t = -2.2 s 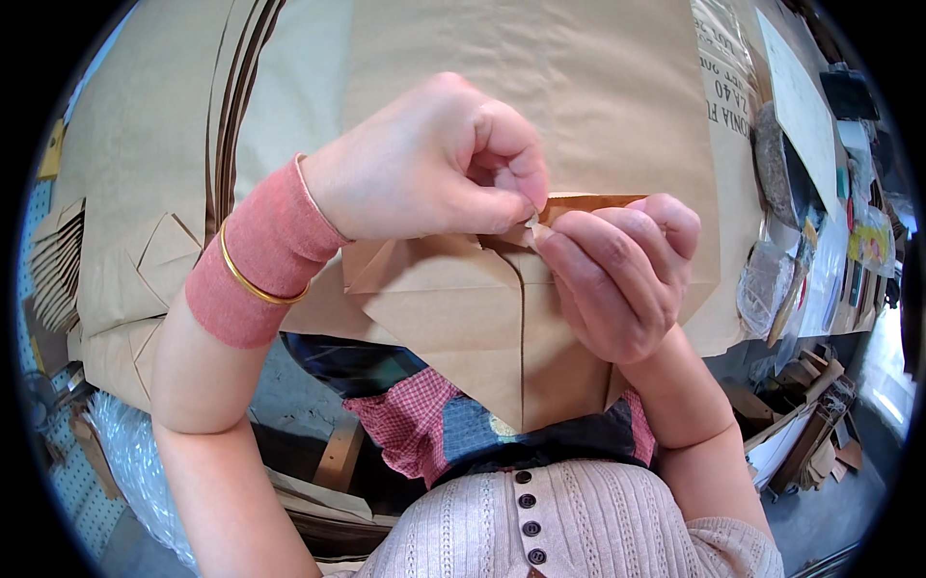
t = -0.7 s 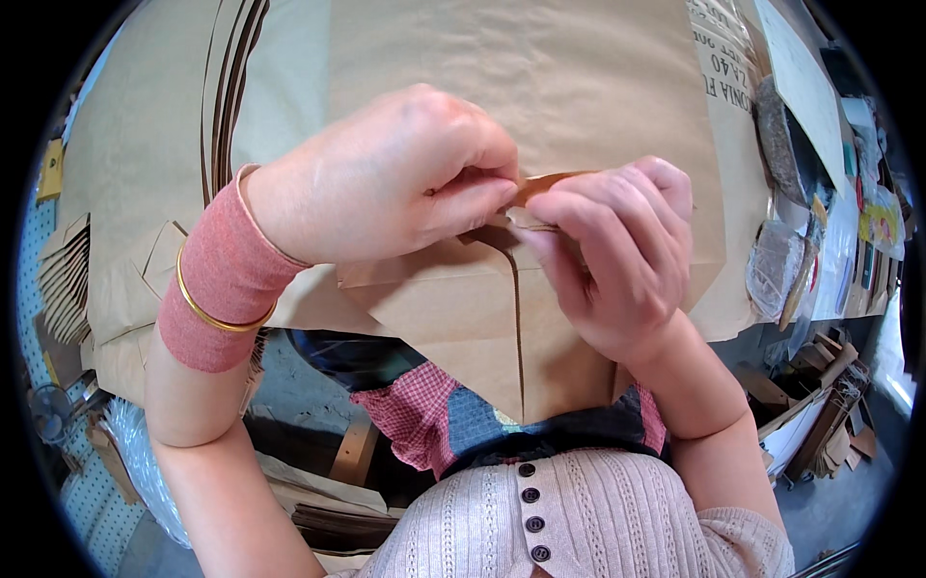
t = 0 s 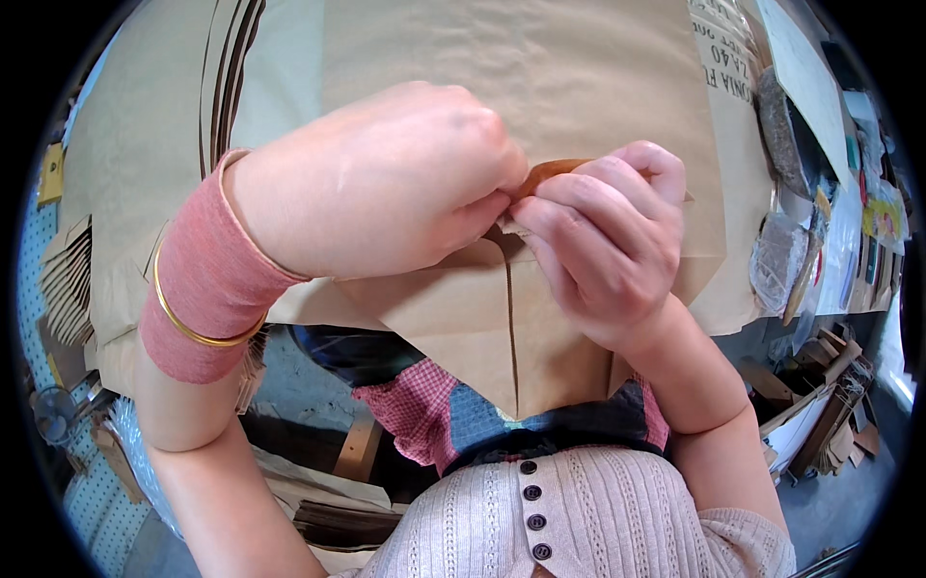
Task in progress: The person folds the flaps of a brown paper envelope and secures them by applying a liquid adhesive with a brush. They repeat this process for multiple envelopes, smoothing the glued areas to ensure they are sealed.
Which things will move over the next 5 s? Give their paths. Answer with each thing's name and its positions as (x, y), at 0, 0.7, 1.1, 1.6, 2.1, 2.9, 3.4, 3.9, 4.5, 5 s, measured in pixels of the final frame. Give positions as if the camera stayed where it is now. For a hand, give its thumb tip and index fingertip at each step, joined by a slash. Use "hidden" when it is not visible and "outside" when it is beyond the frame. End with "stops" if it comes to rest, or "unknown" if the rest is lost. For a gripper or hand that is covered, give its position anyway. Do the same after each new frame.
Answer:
large brown paper envelope: (538, 130) (537, 137) (531, 140) (529, 145) (545, 147) (533, 150) (543, 151) (575, 151) (545, 153) (553, 152)
left hand: (475, 202)/(457, 197) (467, 207)/(453, 205) (464, 204)/(462, 198) (459, 202)/(449, 197) (468, 206)/(454, 200) (463, 202)/(460, 198) (479, 208)/(468, 200) (484, 220)/(471, 209) (482, 201)/(463, 187) (481, 201)/(464, 194)
right hand: (533, 226)/(539, 220) (527, 238)/(535, 235) (526, 242)/(534, 239) (528, 252)/(530, 245) (527, 232)/(535, 230) (526, 254)/(529, 239) (530, 251)/(531, 233) (530, 255)/(536, 246) (529, 264)/(533, 251) (526, 255)/(526, 242)

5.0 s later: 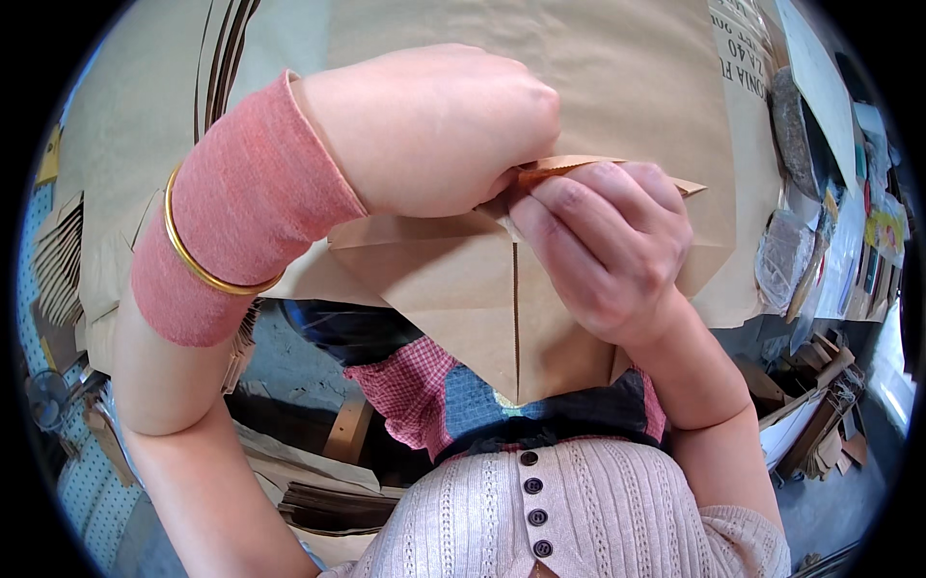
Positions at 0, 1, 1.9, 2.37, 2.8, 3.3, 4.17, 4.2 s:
right hand: (536, 230)/(538, 215) (533, 227)/(530, 210) (535, 247)/(520, 197) (538, 241)/(532, 212) (537, 238)/(533, 218) (535, 226)/(536, 220) (534, 247)/(521, 205) (533, 247)/(521, 205)

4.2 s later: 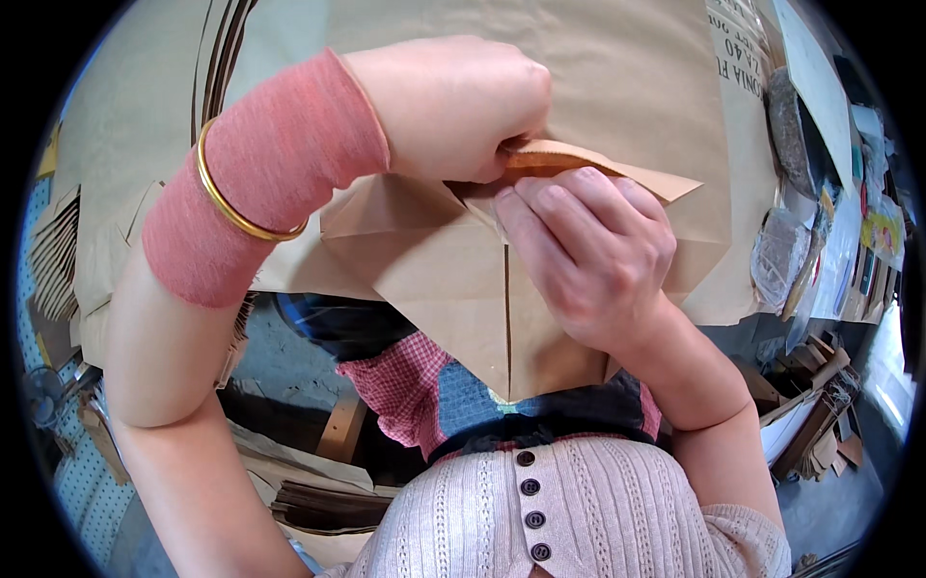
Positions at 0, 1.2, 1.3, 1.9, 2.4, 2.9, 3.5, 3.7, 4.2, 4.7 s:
right hand: (528, 240)/(515, 197) (527, 227)/(518, 201) (529, 230)/(516, 200) (533, 236)/(516, 201) (525, 222)/(527, 220) (523, 224)/(524, 223) (526, 234)/(525, 223) (529, 234)/(516, 209) (524, 229)/(522, 218) (526, 234)/(518, 212)

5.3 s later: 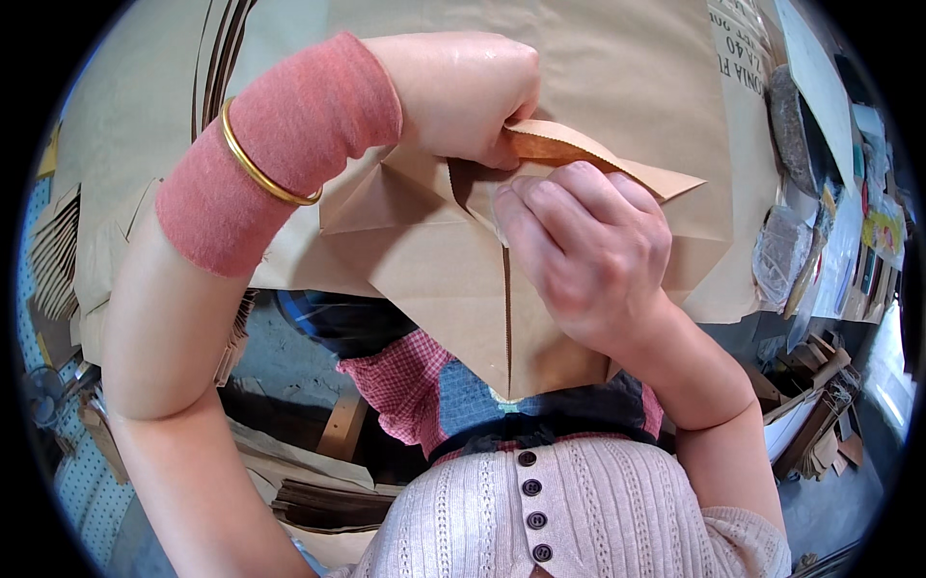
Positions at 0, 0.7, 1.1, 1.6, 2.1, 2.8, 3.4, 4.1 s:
large brown paper envelope: (550, 113) (561, 119) (558, 118) (538, 119) (534, 121) (536, 118) (539, 120) (572, 107)
left hand: (500, 155)/(479, 137) (499, 160)/(474, 144) (495, 158)/(486, 140) (490, 159)/(507, 150) (485, 145)/(472, 134) (477, 146)/(464, 135) (483, 144)/(467, 128) (520, 126)/(504, 84)
right hand: (529, 228)/(514, 196) (530, 230)/(516, 203) (528, 227)/(517, 206) (526, 239)/(510, 207) (531, 234)/(515, 203) (528, 231)/(515, 203) (527, 250)/(510, 208) (519, 278)/(510, 232)

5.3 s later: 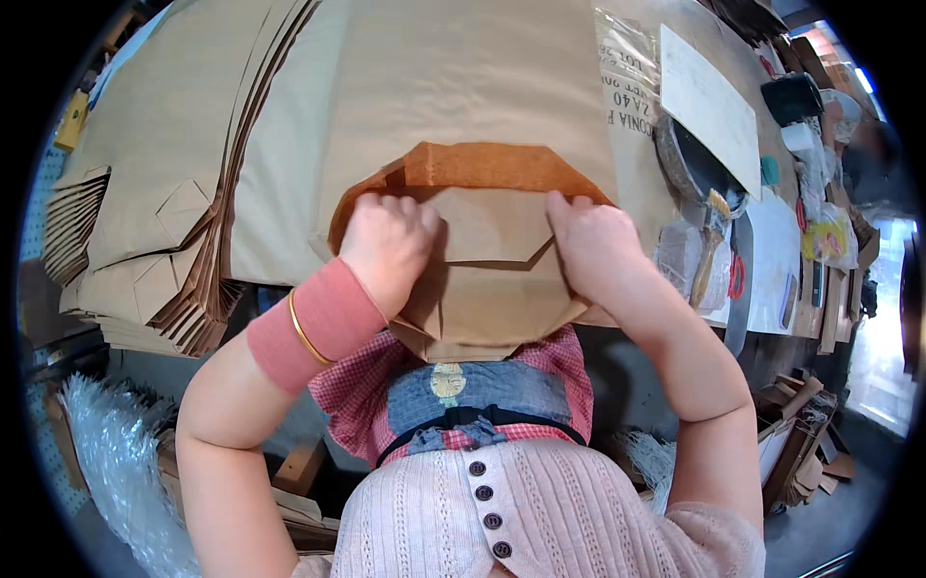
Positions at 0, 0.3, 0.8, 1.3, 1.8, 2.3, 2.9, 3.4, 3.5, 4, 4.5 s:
large brown paper envelope: (466, 133) (465, 141) (473, 131) (481, 124) (461, 145) (485, 109) (489, 100) (491, 107) (494, 108) (463, 127) (468, 132)
wooden-handled glue brush: (710, 243) (710, 243) (710, 243) (710, 243) (710, 243) (715, 233) (735, 187) (752, 188) (757, 175) (470, 211) (635, 234)
left hand: (408, 244)/(412, 228) (386, 257)/(399, 213) (414, 261)/(426, 225) (406, 281)/(410, 260) (396, 260)/(377, 260) (392, 288)/(399, 250) (392, 306)/(392, 174) (397, 307)/(397, 170) (407, 299)/(405, 156) (438, 291)/(429, 156) (417, 287)/(414, 214)
right hand: (570, 258)/(559, 218) (594, 252)/(581, 225) (553, 233)/(560, 233) (564, 268)/(561, 244) (543, 241)/(551, 233) (695, 276)/(697, 252) (734, 176)/(731, 180) (779, 189)/(768, 184) (790, 181)/(775, 173) (449, 209)/(450, 223) (637, 223)/(631, 229)

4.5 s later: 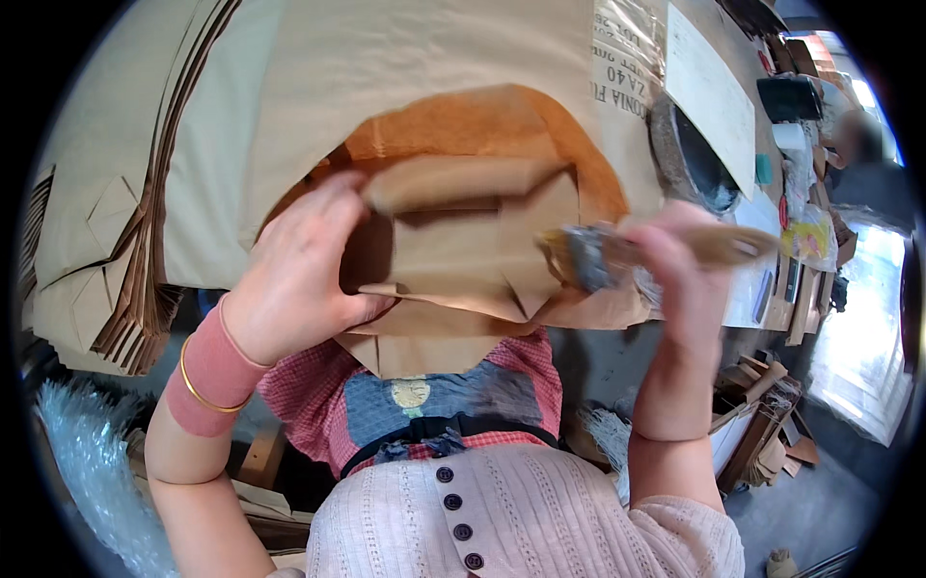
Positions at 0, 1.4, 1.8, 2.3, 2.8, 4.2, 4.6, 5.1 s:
large brown paper envelope: (434, 104) (429, 123) (438, 111) (419, 119) (427, 106) (433, 130) (438, 141) (437, 98)
wooden-handled glue brush: (637, 250) (589, 234) (524, 111) (511, 119) (484, 193) (461, 361) (506, 348) (561, 131)
left hand: (369, 293)/(363, 205) (373, 184)/(362, 183) (397, 195)/(394, 198) (380, 200)/(371, 142) (386, 212)/(385, 147) (379, 173)/(394, 145) (370, 175)/(387, 146) (366, 194)/(384, 162)
right hand: (639, 236)/(631, 242) (587, 216)/(587, 227) (587, 141)/(556, 116) (565, 139)/(531, 111) (537, 177)/(498, 168) (477, 383)/(456, 366) (511, 361)/(502, 342) (558, 120)/(557, 124)

